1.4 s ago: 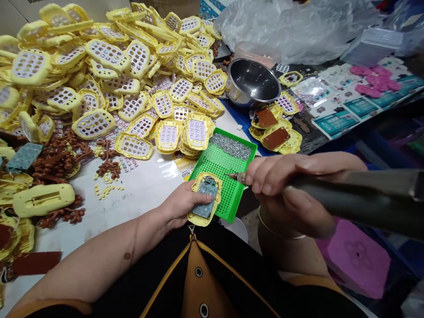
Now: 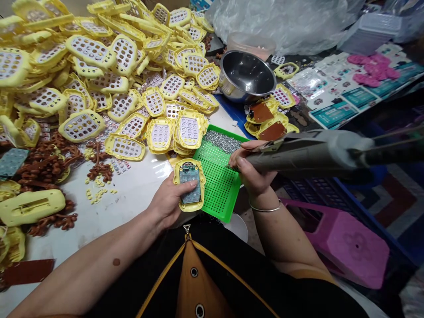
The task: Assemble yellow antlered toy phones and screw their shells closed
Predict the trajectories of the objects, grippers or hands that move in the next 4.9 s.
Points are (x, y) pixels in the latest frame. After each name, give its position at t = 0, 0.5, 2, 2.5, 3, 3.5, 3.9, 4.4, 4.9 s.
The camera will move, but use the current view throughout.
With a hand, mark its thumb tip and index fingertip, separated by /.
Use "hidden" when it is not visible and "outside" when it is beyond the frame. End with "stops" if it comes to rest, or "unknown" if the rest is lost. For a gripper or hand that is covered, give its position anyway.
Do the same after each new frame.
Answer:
yellow toy phone back shell with circuit board: (189, 185) (187, 183) (190, 203) (205, 215) (183, 194) (178, 187) stops
gray electric screwdriver: (305, 155) (313, 251) hidden hidden hidden (289, 267) (281, 268) (280, 251) (271, 255)
left hand: (202, 182)/(194, 170) (200, 182)/(192, 170) (199, 212)/(203, 191) (196, 222)/(223, 211) (194, 196)/(194, 183) (191, 186)/(185, 174) (190, 186)/(185, 174) (194, 187)/(186, 174) (191, 185)/(184, 174)
right hand: (236, 160)/(244, 147) (252, 244)/(260, 225) (281, 233)/(301, 214) (300, 245)/(315, 221) unknown

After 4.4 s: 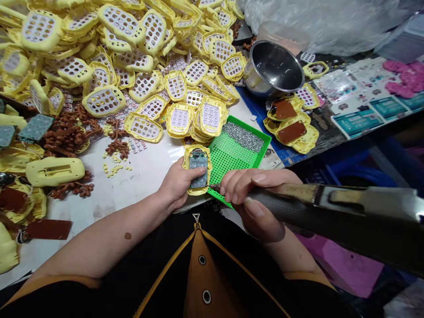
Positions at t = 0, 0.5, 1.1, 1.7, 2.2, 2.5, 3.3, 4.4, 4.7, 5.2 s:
yellow toy phone back shell with circuit board: (197, 169) (196, 168) (195, 169) (196, 168) (196, 168) (196, 168) (187, 166) (94, 221) (89, 217) (92, 217)
gray electric screwdriver: (325, 212) (316, 213) (317, 232) (314, 223) (310, 226) (310, 219) hidden (199, 204) stops
left hand: (212, 169)/(203, 158) (208, 168)/(201, 157) (205, 165)/(202, 157) (208, 166)/(199, 157) (208, 167)/(200, 157) (208, 168)/(200, 157) (200, 166)/(190, 155) (95, 218)/(103, 201) (95, 212)/(104, 196) (93, 212)/(102, 199)
right hand: (242, 207)/(260, 183) (245, 208)/(260, 186) (250, 217)/(268, 203) (244, 211)/(259, 195) (244, 213)/(254, 195) (236, 206)/(246, 198) (255, 235)/(270, 220) (86, 201)/(104, 193) (81, 203)/(90, 177) (115, 151)/(127, 154)

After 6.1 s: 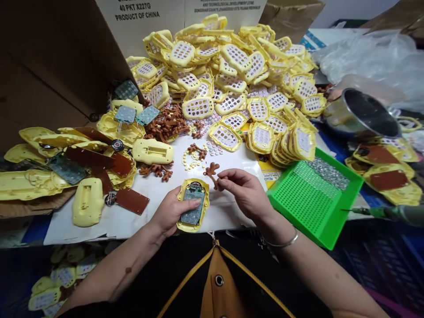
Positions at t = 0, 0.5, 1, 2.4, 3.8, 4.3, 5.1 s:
yellow toy phone back shell with circuit board: (192, 205) (202, 208) (203, 212) (202, 214) (205, 229) (192, 209) (200, 182)
brown plastic antler piece: (213, 174) (210, 183) (216, 188) (215, 189) (223, 201) (196, 178) (207, 152)
yellow toy phone front shell with keypad: hidden hidden hidden hidden (227, 208) (228, 194) (208, 180)
left hand: (204, 200)/(199, 190) (214, 206)/(209, 195) (216, 213)/(212, 202) (213, 219)/(211, 210) (212, 237)/(220, 215) (198, 206)/(208, 189) (210, 172)/(195, 153)
right hand: (219, 181)/(219, 176) (218, 187)/(216, 186) (215, 187)/(211, 178) (209, 191)/(212, 187) (238, 210)/(210, 198) (244, 206)/(214, 194) (207, 200)/(202, 178)

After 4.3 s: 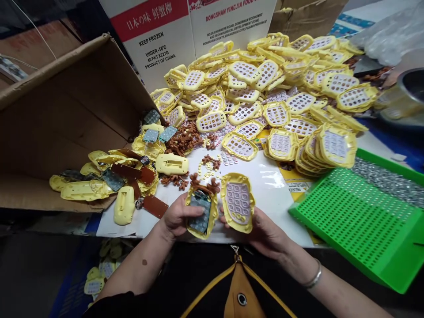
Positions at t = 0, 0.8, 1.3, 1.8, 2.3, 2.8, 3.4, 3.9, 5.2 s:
yellow toy phone back shell with circuit board: (200, 214) (209, 190) (217, 191) (216, 199) (219, 210) (223, 205) (234, 208) (239, 213) (227, 184)
brown plastic antler piece: (204, 185) (215, 162) (222, 163) (207, 179) (208, 193) (218, 194) (245, 206) hidden (230, 157)
yellow toy phone front shell with keypad: (237, 202) (218, 188) (224, 192) (221, 197) (223, 208) (227, 211) (236, 207) (240, 211) (229, 183)
left hand: (204, 211)/(217, 197) (216, 180)/(206, 163) (217, 180)/(216, 167) (222, 197)/(219, 189) (225, 212)/(218, 198) (234, 208)/(228, 197) (230, 218)/(240, 209) (230, 216)/(241, 207) (226, 202)/(225, 192)
right hand: (251, 214)/(225, 202) (215, 206)/(214, 187) (216, 213)/(217, 191) (217, 211)/(216, 205) (224, 223)/(224, 222) (236, 209)/(229, 209) (239, 208)/(238, 207) (240, 213)/(239, 205) (222, 212)/(227, 224)

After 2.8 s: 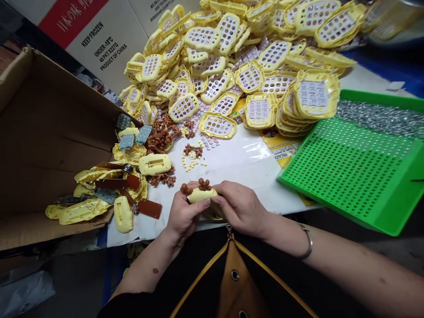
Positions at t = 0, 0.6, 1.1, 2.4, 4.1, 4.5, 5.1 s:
yellow toy phone back shell with circuit board: (202, 197) (214, 197) (222, 199) (204, 175) (219, 201) (323, 182) (339, 163)
brown plastic antler piece: (195, 187) (224, 192) hidden (200, 146) (208, 169) (340, 139) (344, 124)
yellow toy phone front shell with keypad: (207, 201) (215, 196) (223, 197) (206, 173) (220, 200) (326, 183) (342, 163)
left hand: (211, 198)/(208, 187) (214, 206)/(223, 195) (215, 204)/(225, 192) (202, 194)/(204, 183) (224, 194)/(230, 184) (352, 172)/(347, 168) (368, 154)/(356, 145)
right hand: (215, 198)/(210, 198) (215, 197)/(214, 196) (222, 200)/(219, 192) (203, 204)/(215, 212) unknown

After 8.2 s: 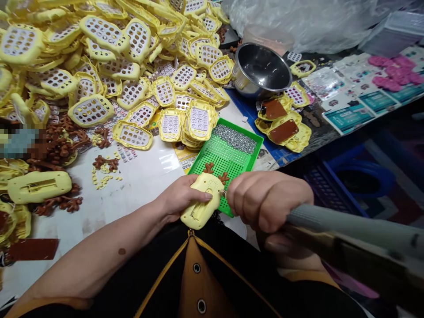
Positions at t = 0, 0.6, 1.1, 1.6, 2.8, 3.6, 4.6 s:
yellow toy phone back shell with circuit board: (201, 201) (201, 195) (203, 196) (204, 198) (204, 199) (203, 195) (196, 180)
gray electric screwdriver: (335, 238) (334, 143) (321, 140) (337, 184) (339, 180) (350, 201) (334, 155)
brown plastic antler piece: (216, 173) (211, 166) (213, 168) (214, 168) (214, 168) (210, 164) (194, 151)
yellow toy phone front shell with keypad: (202, 201) (202, 196) (203, 197) (204, 199) (204, 200) (203, 196) (197, 181)
left hand: (217, 197)/(217, 187) (213, 191)/(213, 179) (215, 193)/(212, 181) (219, 195)/(214, 183) (221, 197)/(217, 186) (215, 189)/(214, 179) (204, 177)/(203, 164)
right hand: (268, 253)/(276, 242) (256, 153)/(264, 140) (246, 152)/(253, 139) (299, 197)/(312, 184) (268, 196)/(276, 183) (292, 207)/(301, 197) (272, 158)/(284, 142)

